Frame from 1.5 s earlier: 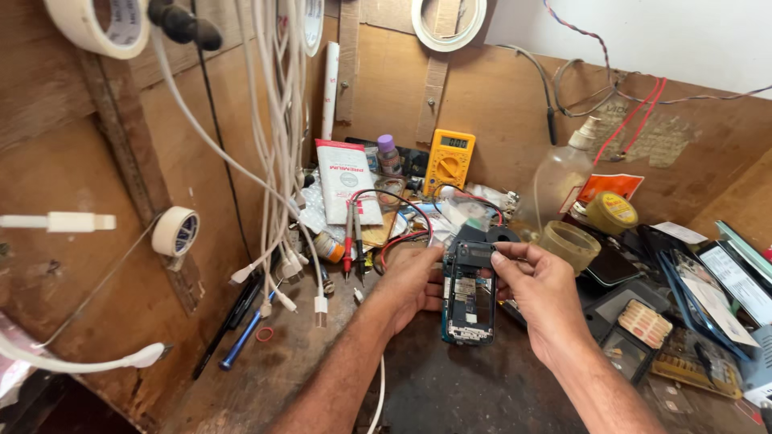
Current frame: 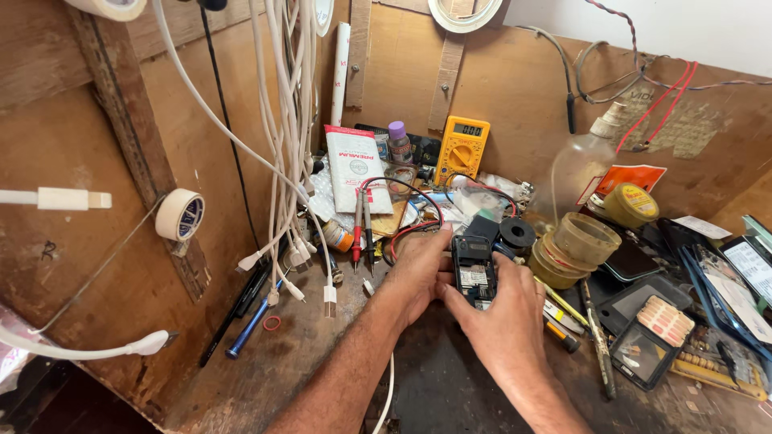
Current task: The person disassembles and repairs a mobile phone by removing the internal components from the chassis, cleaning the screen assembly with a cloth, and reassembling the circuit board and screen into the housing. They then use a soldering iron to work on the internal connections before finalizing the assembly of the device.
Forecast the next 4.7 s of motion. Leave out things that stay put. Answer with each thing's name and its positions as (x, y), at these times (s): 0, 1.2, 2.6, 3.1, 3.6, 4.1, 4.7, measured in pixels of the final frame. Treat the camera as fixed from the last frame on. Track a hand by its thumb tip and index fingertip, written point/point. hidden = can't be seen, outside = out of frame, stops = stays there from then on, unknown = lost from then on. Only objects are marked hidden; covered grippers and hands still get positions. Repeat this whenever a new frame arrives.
black plastic phone housing: (474, 272) (474, 277) (468, 246) (474, 248) (471, 256) (470, 276) (461, 289)
phone circuit board with screen: (474, 281) (471, 284) (480, 245) (491, 245) (496, 244) (487, 252) (479, 263)
left hand: (447, 228)/(465, 242) (457, 242)/(459, 245) (462, 233)/(462, 197) (461, 238)/(462, 202) (452, 246)/(451, 213) (439, 238)/(442, 233) (443, 233)/(439, 245)
right hand: (447, 291)/(499, 254) (471, 272)/(499, 259) (471, 253)/(489, 232) (480, 252)/(499, 232) (489, 251)/(505, 234) (480, 258)/(494, 243) (469, 269)/(487, 251)

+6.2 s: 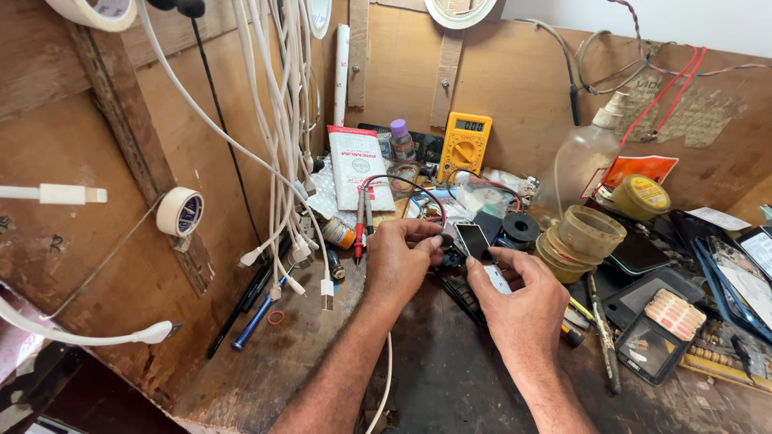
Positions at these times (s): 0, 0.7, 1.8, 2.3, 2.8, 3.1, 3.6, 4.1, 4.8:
phone circuit board with screen: (482, 257) (479, 259) (474, 269) (477, 271) (475, 271) (475, 272) (474, 275) (486, 256) (490, 261)
left hand: (438, 237)/(439, 229) (438, 237)/(439, 231) (435, 255)/(438, 238) (437, 255)/(437, 244) (435, 255)/(439, 245) (434, 252)/(437, 245) (436, 251)/(439, 245) (446, 248)/(452, 224) (461, 255)/(460, 238)
right hand: (473, 262)/(492, 251) (469, 265)/(489, 253) (464, 277)/(485, 264) (465, 279)/(485, 265) (463, 280)/(485, 266) (464, 281)/(485, 267) (461, 283)/(481, 268) (481, 262)/(495, 254) (481, 263)/(496, 255)

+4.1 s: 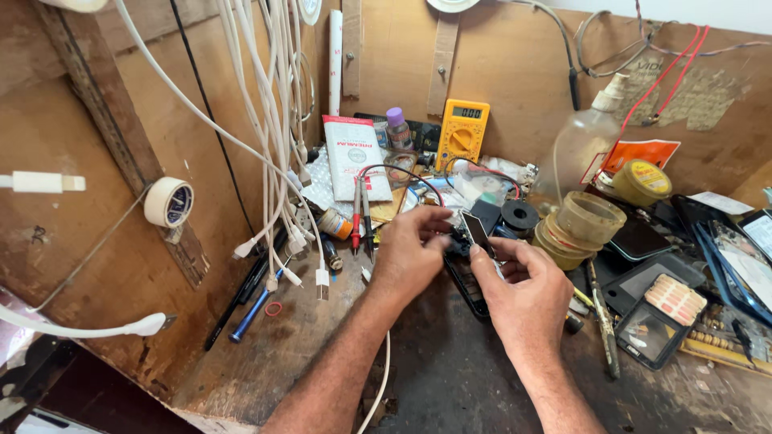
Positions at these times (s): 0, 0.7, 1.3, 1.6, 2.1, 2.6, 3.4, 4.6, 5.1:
black plastic phone housing: (466, 280) (466, 280) (466, 280) (466, 280) (466, 280) (466, 280) (466, 280) (488, 298) (476, 305)
phone circuit board with screen: (482, 245) (487, 249) (489, 249) (492, 248) (502, 247) (491, 243) (443, 248) (457, 254) (460, 257)
left hand: (443, 237)/(449, 213) (457, 244)/(457, 227) (455, 233)/(453, 222) (449, 229)/(452, 226) (457, 215)/(454, 237) (492, 237)/(472, 251) (455, 233)/(445, 239) (476, 235)/(469, 240) (466, 237)/(471, 256)
right hand: (478, 250)/(492, 242) (478, 251)/(494, 244) (480, 252)/(500, 242) (483, 252)/(502, 241) (489, 252)/(515, 239) (482, 263)/(515, 231) (510, 259)/(511, 258) (493, 286)/(496, 311) (518, 272)/(507, 266)

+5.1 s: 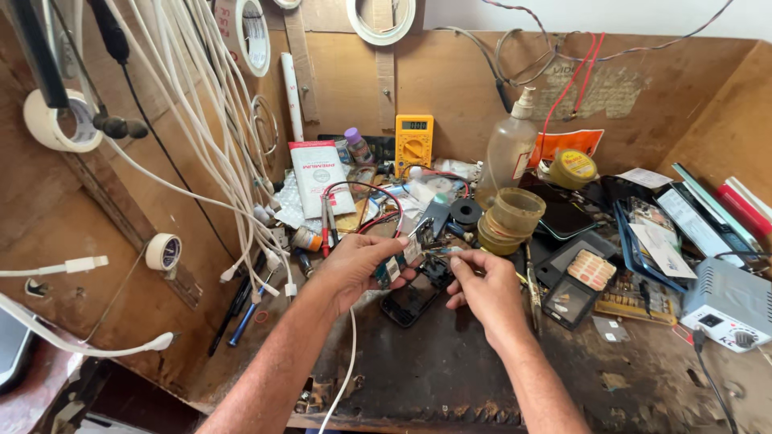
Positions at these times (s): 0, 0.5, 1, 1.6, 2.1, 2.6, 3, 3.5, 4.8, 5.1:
phone circuit board with screen: (402, 256) (414, 247) (416, 246) (425, 258) (437, 267) (430, 244) (427, 271) (416, 274) (425, 285) (424, 287)
left hand: (403, 240)/(412, 253) (415, 237)/(419, 249) (416, 233)/(420, 247) (435, 267)/(407, 226) (439, 267)/(405, 237) (435, 257)/(432, 230) (411, 260)/(425, 240) (401, 266)/(413, 245) (414, 276)/(428, 258) (414, 277)/(427, 260)
right hand: (453, 261)/(447, 256) (449, 263)/(437, 247) (444, 258)/(433, 250) (456, 251)/(440, 266) (462, 262)/(457, 267) (444, 253)/(439, 253) (486, 252)/(484, 239) (456, 274)/(457, 249) (453, 263)/(449, 254) (451, 266)/(448, 253)

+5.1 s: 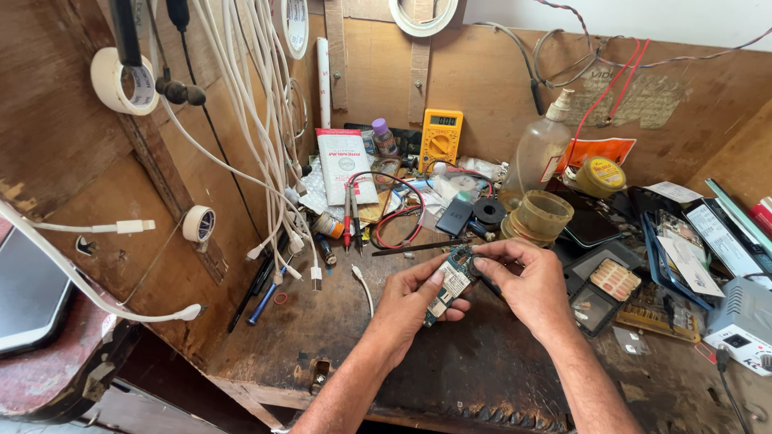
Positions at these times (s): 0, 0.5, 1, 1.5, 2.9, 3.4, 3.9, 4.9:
phone circuit board with screen: (450, 283) (446, 284) (444, 250) (454, 251) (447, 255) stops
left hand: (442, 272)/(454, 257) (440, 270)/(452, 257) (439, 252)/(450, 238) (448, 260)/(457, 245) (452, 260)/(451, 245) (449, 266)/(445, 248) stops
right hand: (479, 265)/(477, 252) (473, 262)/(474, 250) (480, 240)/(472, 237) (482, 246)/(476, 244) (473, 256)/(472, 256) (472, 260)/(474, 257) (467, 264)/(472, 257) (468, 269)/(475, 263)

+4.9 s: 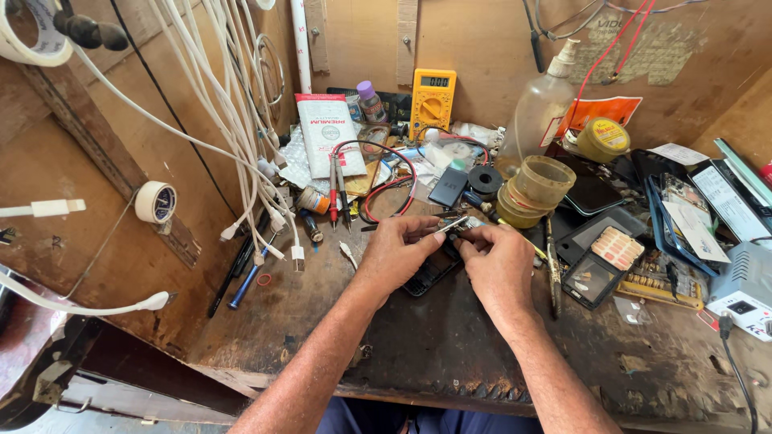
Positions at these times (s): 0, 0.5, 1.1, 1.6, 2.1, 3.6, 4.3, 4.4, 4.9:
black plastic phone housing: (432, 269) (432, 269) (432, 269) (432, 269) (432, 269) (458, 280) (438, 266) (434, 264) (424, 251)
phone circuit board with screen: (442, 230) (442, 231) (441, 230) (441, 229) (440, 230) (449, 257) (446, 256) (443, 254) (439, 243)
left hand: (442, 237)/(439, 223) (442, 237)/(435, 222) (442, 236)/(436, 223) (441, 237)/(432, 222) (439, 237)/(432, 222) (460, 290)/(428, 246) (395, 244)/(397, 224) (401, 244)/(401, 227) (403, 226)/(419, 220)
right hand: (461, 242)/(468, 235) (464, 241)/(468, 236) (464, 246)/(467, 237) (459, 250)/(461, 240) (454, 258)/(457, 245) (497, 258)/(489, 247) (424, 272)/(467, 241) (424, 268)/(463, 246) (423, 260)/(446, 233)

